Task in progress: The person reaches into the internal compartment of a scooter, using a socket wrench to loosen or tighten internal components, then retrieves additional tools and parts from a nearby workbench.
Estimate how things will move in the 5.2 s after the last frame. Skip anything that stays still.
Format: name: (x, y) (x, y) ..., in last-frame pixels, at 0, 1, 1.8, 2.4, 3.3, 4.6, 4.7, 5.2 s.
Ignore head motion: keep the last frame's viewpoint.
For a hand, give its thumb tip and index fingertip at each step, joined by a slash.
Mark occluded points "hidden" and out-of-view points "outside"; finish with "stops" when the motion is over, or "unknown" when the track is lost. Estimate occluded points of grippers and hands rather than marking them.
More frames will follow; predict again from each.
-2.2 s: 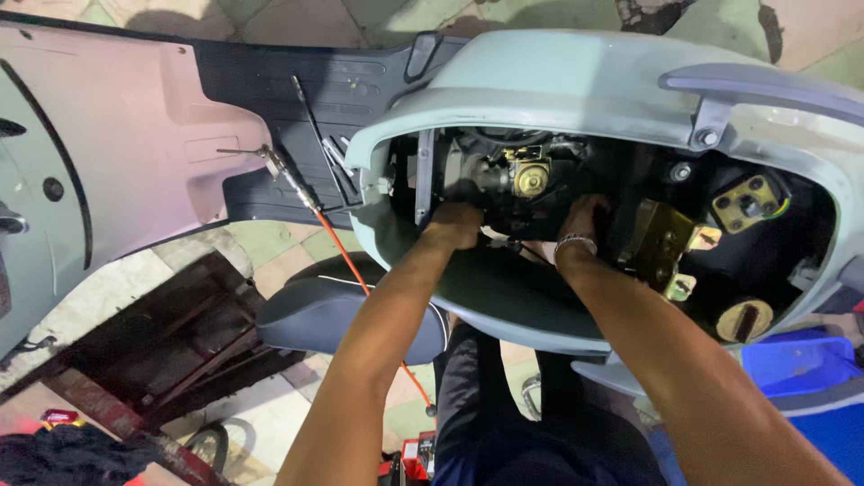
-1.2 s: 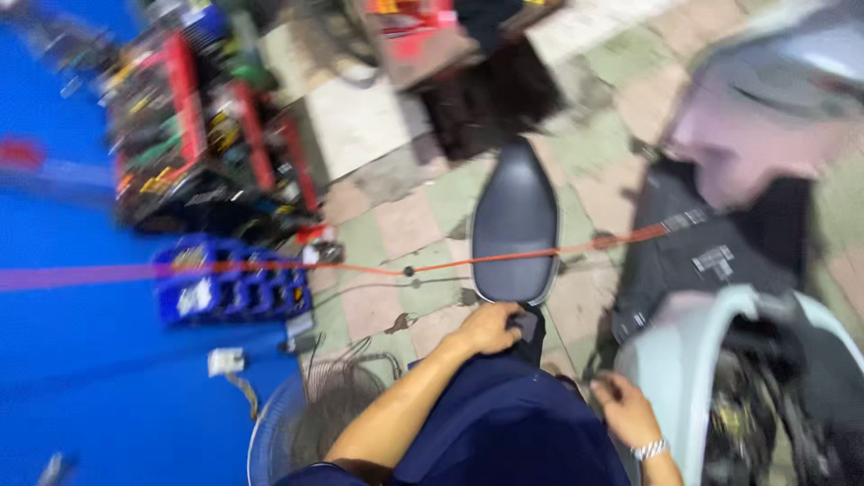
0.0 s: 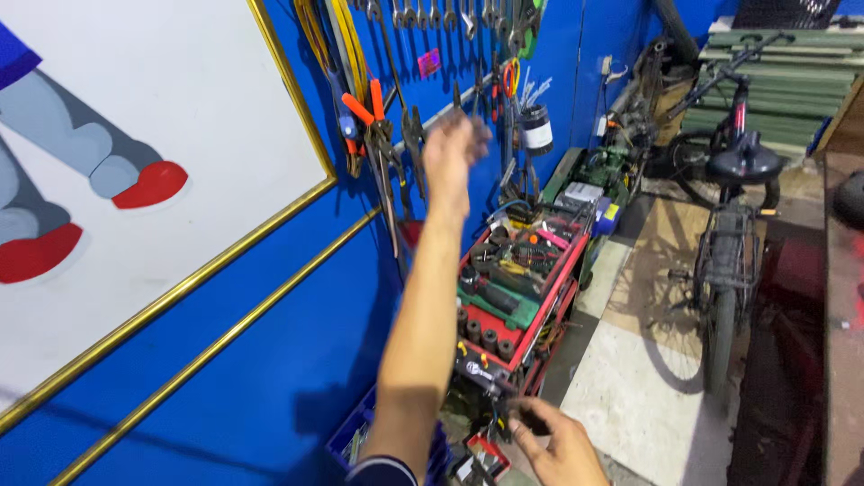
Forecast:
silver open-end wrench: hidden (503, 19) outside hidden hidden outside hidden hidden
small black engine part: (529, 421) (582, 428) hidden hidden hidden hidden hidden hidden
left hand: (464, 128)/(460, 116) (499, 47)/(507, 54) unknown
right hand: (516, 425)/(516, 403) (561, 428)/(559, 412) outside unknown

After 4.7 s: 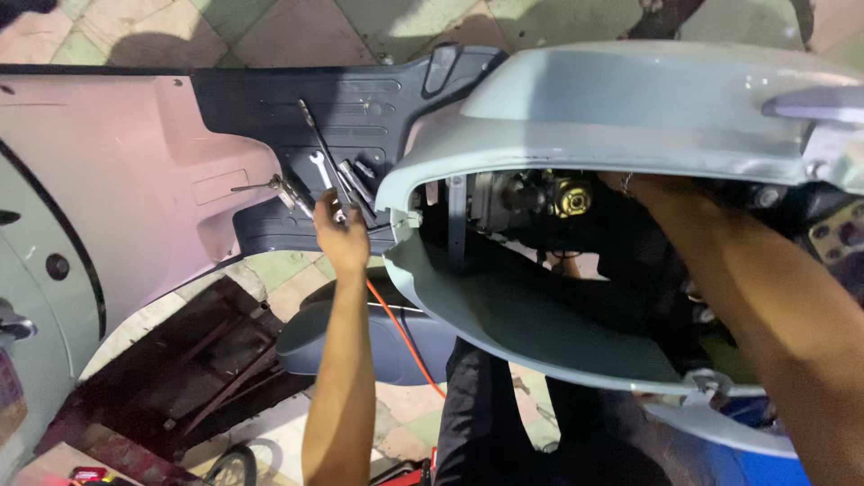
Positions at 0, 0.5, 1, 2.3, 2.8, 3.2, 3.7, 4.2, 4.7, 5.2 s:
left hand: (353, 211)/(333, 194) (474, 251)/(475, 240) (474, 252)/(473, 240) (520, 174)/(520, 151) (515, 157)/(506, 147) (518, 144)/(534, 129) (591, 141)/(579, 106) (586, 146)/(579, 128) (579, 154)/(569, 140) (558, 147)/(552, 143)
right hand: (588, 144)/(591, 114) (578, 136)/(583, 108) (588, 112)/(595, 86) (590, 127)/(598, 109) unknown

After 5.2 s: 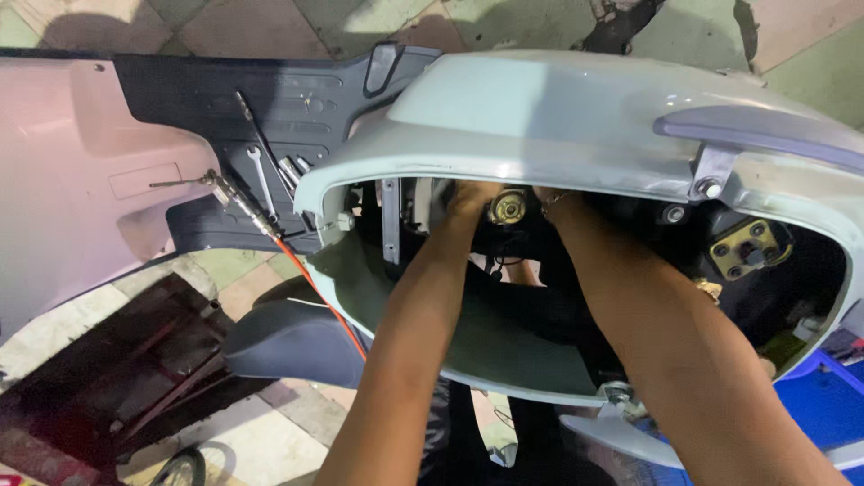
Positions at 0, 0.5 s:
left hand: (509, 149)/(504, 144) (501, 162)/(501, 164)

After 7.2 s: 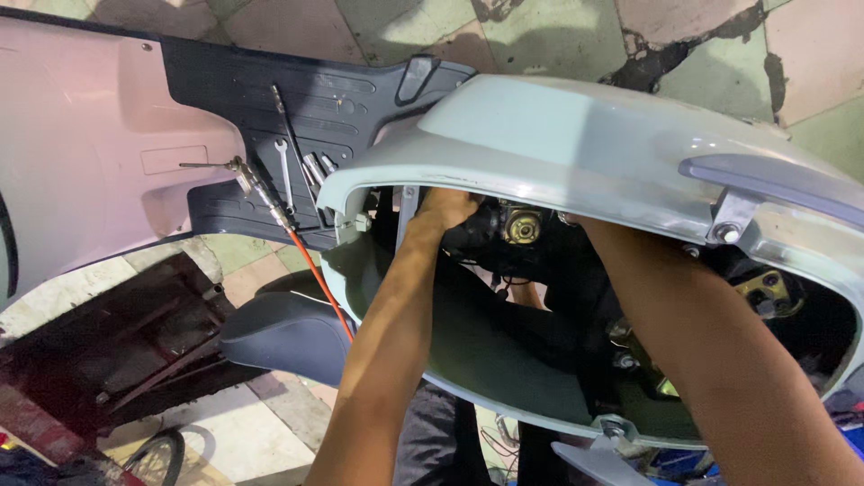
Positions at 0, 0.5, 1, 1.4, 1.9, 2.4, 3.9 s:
left hand: (482, 193)/(481, 160) (489, 187)/(487, 169) (486, 191)/(481, 173) (483, 271)/(480, 266) (485, 254)/(481, 245) (498, 269)/(495, 258) outside

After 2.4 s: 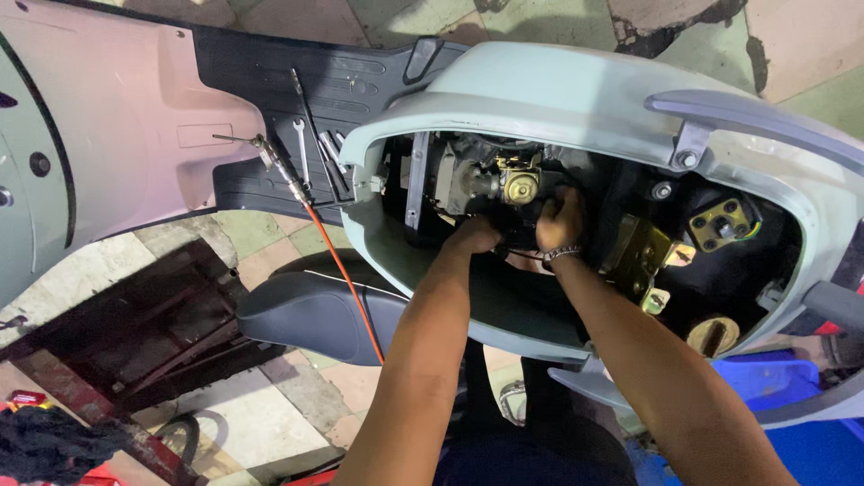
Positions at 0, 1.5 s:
left hand: (500, 238)/(497, 230) outside
right hand: (550, 203)/(562, 191) outside

